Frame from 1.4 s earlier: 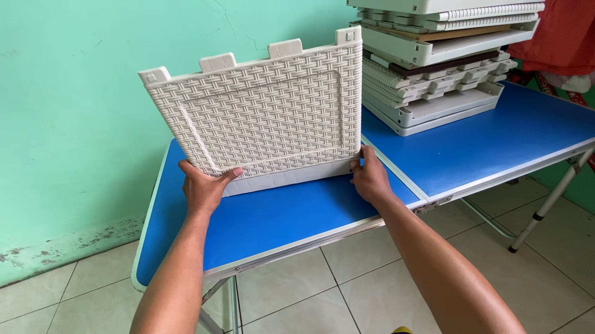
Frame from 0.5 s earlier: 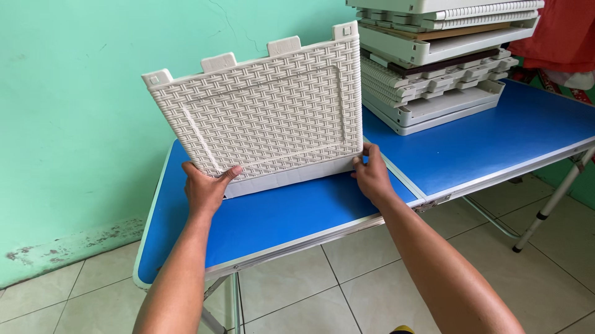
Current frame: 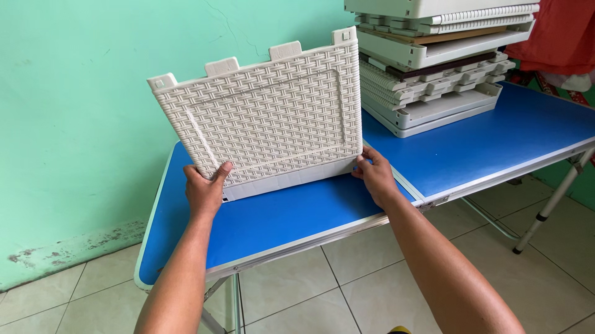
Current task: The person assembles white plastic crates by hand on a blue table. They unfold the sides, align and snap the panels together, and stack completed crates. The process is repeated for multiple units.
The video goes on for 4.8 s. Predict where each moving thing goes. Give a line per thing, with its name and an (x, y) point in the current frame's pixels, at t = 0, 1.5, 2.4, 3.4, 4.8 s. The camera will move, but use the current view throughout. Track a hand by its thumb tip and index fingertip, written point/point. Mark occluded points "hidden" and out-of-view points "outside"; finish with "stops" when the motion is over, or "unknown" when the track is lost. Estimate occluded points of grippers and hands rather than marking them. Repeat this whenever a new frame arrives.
white woven-pattern side panel: (267, 116) (254, 121) (246, 118) (273, 116) (294, 113)
white plastic base tray: (290, 179) (262, 183) (266, 182) (283, 177) (302, 170)
left hand: (231, 164)/(203, 169) (338, 164)/(346, 147) (343, 146)/(341, 132) (227, 174)/(216, 171) (250, 176)/(241, 164)
right hand: (358, 156)/(355, 146) (345, 169)/(350, 158) (344, 172)/(347, 160) (340, 167)/(352, 154) (253, 198)/(262, 197)

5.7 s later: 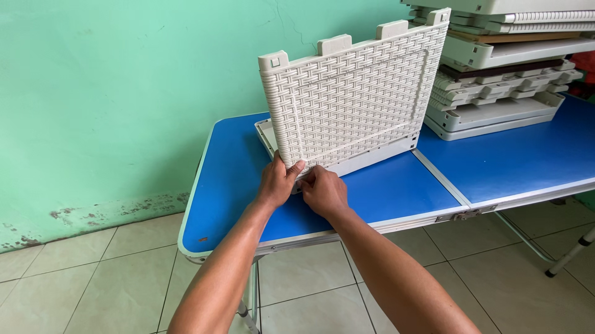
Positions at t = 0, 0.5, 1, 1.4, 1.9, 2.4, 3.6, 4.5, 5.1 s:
white woven-pattern side panel: (355, 99) (337, 103) (320, 109) (310, 106) (313, 106) (308, 116) outside outside outside
white plastic base tray: (355, 161) (326, 168) (326, 174) (318, 181) (318, 181) (318, 181) (318, 181) (312, 172) (312, 140)
left hand: (302, 160)/(292, 150) (280, 150)/(270, 147) (259, 146)/(256, 152) (255, 146)/(244, 149) (252, 146)/(245, 147) (257, 145)/(241, 146) (351, 45)/(338, 60) (273, 165)/(246, 157) (277, 180)/(263, 180)
right hand: (302, 183)/(309, 183) (336, 160)/(348, 157) (389, 148)/(397, 137) (389, 145)/(398, 135) (389, 146)/(400, 136) (395, 145)/(402, 138) outside (396, 112)/(407, 112) (383, 70)/(386, 76)

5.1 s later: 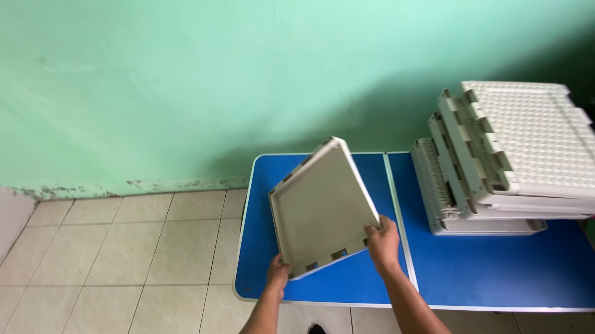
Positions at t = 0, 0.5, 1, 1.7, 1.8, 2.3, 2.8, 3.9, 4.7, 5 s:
white woven-pattern side panel: (532, 135) (532, 135) (532, 135) (532, 135) (532, 135) (532, 135) (532, 135) (532, 135) (545, 141) (552, 129)
white plastic base tray: (324, 210) (295, 186) (273, 173) (308, 209) (310, 213) (317, 221) (320, 220) (315, 219) stops
left hand: (293, 258)/(285, 245) (270, 222)/(268, 205) (271, 239)/(265, 211) (254, 232)/(230, 223) (260, 237)/(256, 235) (277, 242)/(269, 236) (283, 238)/(274, 227) (450, 207)/(444, 186) (511, 173)/(484, 151) (508, 172)/(475, 145)
right hand: (368, 226)/(373, 219) (323, 284)/(321, 260) (295, 189)/(283, 179) (349, 243)/(346, 224) (356, 243)/(350, 225) (360, 255)/(371, 233) (361, 248)/(372, 230) (564, 216)/(572, 212) (594, 180)/(577, 185) (588, 173)/(573, 174)

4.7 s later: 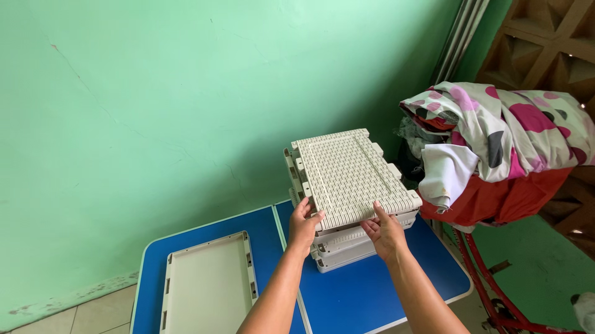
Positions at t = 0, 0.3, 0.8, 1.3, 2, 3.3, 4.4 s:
white woven-pattern side panel: (351, 176) (346, 169) (275, 162) (223, 181) (160, 252) (245, 265) (249, 250)
left hand: (323, 212)/(308, 197) (313, 215)/(293, 196) (208, 205)/(212, 190) (146, 245)/(152, 226) outside/(146, 306) (171, 322)/(165, 294) outside/(238, 318)
right hand: (376, 203)/(375, 207) (365, 201)/(362, 202) (337, 199)/(328, 187) (286, 219)/(280, 205) (152, 312)/(165, 297) (262, 300)/(264, 293) (253, 297)/(257, 291)

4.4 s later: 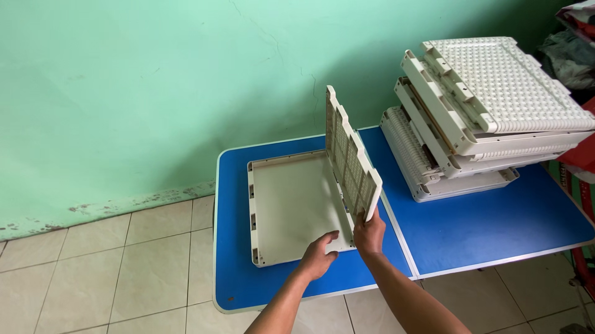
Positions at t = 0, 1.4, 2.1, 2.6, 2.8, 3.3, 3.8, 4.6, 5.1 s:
white woven-pattern side panel: (350, 165) (323, 194) (295, 203) (297, 205) (297, 205) (296, 205) (298, 208) (367, 202) (405, 210)
white plastic base tray: (297, 206) (257, 211) (297, 221) (298, 222) (298, 223) (297, 224) (300, 226) (309, 223) (337, 232)
left hand: (337, 253)/(337, 232) (293, 244)/(294, 234) (257, 236)/(250, 225) (260, 239)/(252, 231) (260, 240)/(252, 233) (249, 239)/(247, 232) (257, 244)/(254, 241) (344, 241)/(344, 233) (372, 203)/(369, 186)
right hand: (362, 210)/(363, 206) (348, 189)/(358, 176) (335, 185)/(335, 179) (336, 188)/(335, 182) (336, 189)/(335, 183) (337, 188)/(342, 179) (335, 197)/(340, 184) (350, 226)/(346, 213) (429, 161)/(433, 153)

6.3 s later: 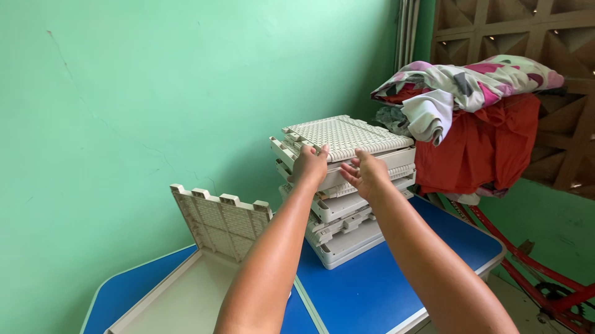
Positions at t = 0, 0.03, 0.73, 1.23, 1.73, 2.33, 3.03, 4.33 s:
white woven-pattern side panel: (223, 227) (223, 227) (223, 227) (223, 227) (223, 227) (223, 227) (214, 198) (171, 214)
white plastic base tray: (191, 302) (191, 302) (191, 302) (191, 302) (191, 302) (191, 302) outside outside
white woven-pattern side panel: (346, 136) (345, 137) (340, 133) (336, 131) (226, 113) (161, 195) (151, 234) (197, 283)
left hand: (325, 148)/(313, 153) (325, 149)/(313, 152) (301, 139)/(297, 147) (306, 143)/(304, 140) (226, 206)/(220, 196) outside outside outside
right hand: (357, 149)/(354, 154) (357, 151)/(354, 155) (351, 146)/(346, 149) (343, 145)/(338, 147) (264, 170)/(265, 166) (220, 249)/(216, 236) (224, 265)/(220, 248) (273, 253)/(272, 265)

